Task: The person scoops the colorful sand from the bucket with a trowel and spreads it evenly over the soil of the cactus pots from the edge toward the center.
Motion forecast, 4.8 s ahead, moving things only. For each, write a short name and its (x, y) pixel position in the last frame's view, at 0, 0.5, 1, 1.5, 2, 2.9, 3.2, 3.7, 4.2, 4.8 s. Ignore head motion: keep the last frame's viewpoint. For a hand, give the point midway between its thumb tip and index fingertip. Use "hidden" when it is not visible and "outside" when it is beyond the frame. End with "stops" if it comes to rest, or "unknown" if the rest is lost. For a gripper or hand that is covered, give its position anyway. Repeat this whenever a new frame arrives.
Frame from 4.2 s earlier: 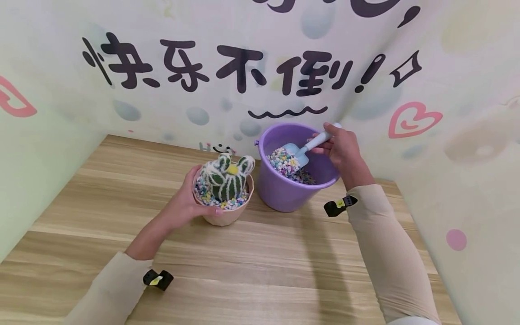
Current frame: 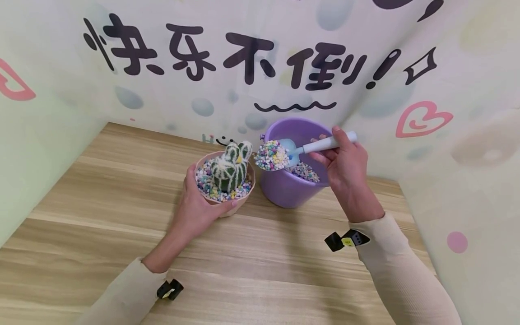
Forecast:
light blue trowel: (300, 150) (299, 150) (299, 148) (297, 146) (292, 145) (288, 145) (286, 145) (282, 143) stops
right hand: (332, 128) (333, 127) (333, 125) (331, 122) (325, 118) (319, 117) (317, 116) (311, 116) (311, 114) (302, 112)

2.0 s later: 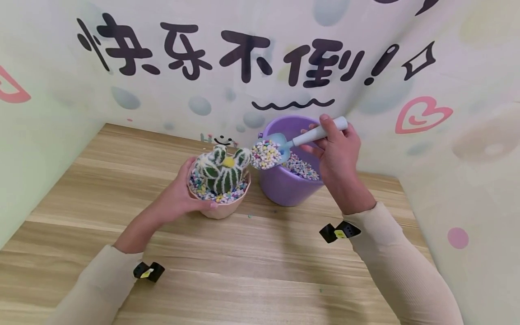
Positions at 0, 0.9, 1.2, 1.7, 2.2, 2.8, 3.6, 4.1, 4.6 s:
light blue trowel: (290, 144) (286, 143) (284, 143) (280, 141) (279, 141) (276, 140) (299, 128) (321, 132) (316, 141)
left hand: (208, 179) (205, 178) (209, 177) (209, 177) (207, 175) (206, 175) (206, 177) (210, 177) (213, 169)
right hand: (323, 116) (317, 115) (315, 114) (308, 114) (309, 112) (300, 110) (330, 97) (350, 102) (334, 112)

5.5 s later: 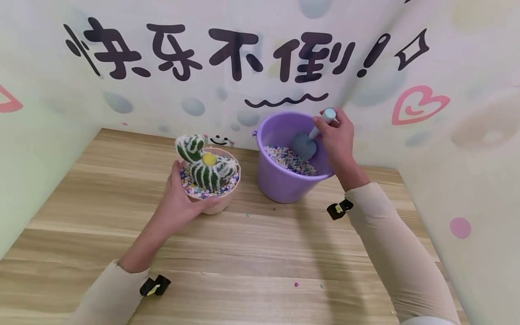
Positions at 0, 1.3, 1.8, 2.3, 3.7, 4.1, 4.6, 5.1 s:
light blue trowel: (311, 137) (306, 145) (305, 146) (308, 137) (286, 128) (276, 131) stops
right hand: (315, 115) (316, 120) (321, 117) (334, 114) (315, 100) (302, 99) (296, 100) (299, 97)

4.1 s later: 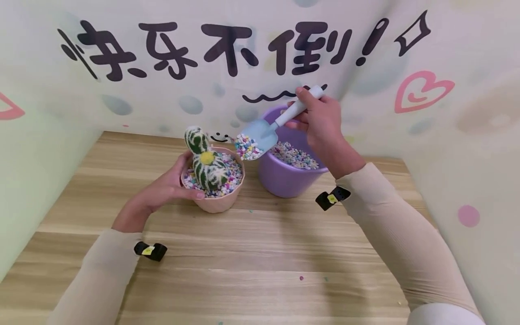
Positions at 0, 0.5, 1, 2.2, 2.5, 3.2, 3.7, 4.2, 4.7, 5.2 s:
light blue trowel: (274, 126) (271, 130) (271, 126) (269, 117) (267, 116) (263, 116) (260, 118) (270, 115) (301, 108) (316, 120)
left hand: (200, 169) (198, 167) (207, 174) (206, 169) (206, 168) (206, 167) (203, 169) (208, 177) (209, 172) (211, 165)
right hand: (299, 92) (293, 94) (296, 90) (294, 84) (289, 81) (283, 81) (277, 82) (293, 78) (334, 73) (341, 82)

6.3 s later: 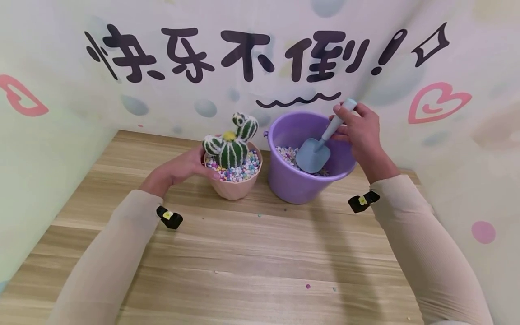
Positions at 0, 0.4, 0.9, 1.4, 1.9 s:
cactus in a peach pot: (232, 162) (236, 157) (239, 151) stops
left hand: (222, 158) (226, 152) (228, 146) (229, 145) (205, 125)
right hand: (335, 106) (331, 107) (333, 110) (332, 119) (343, 113)

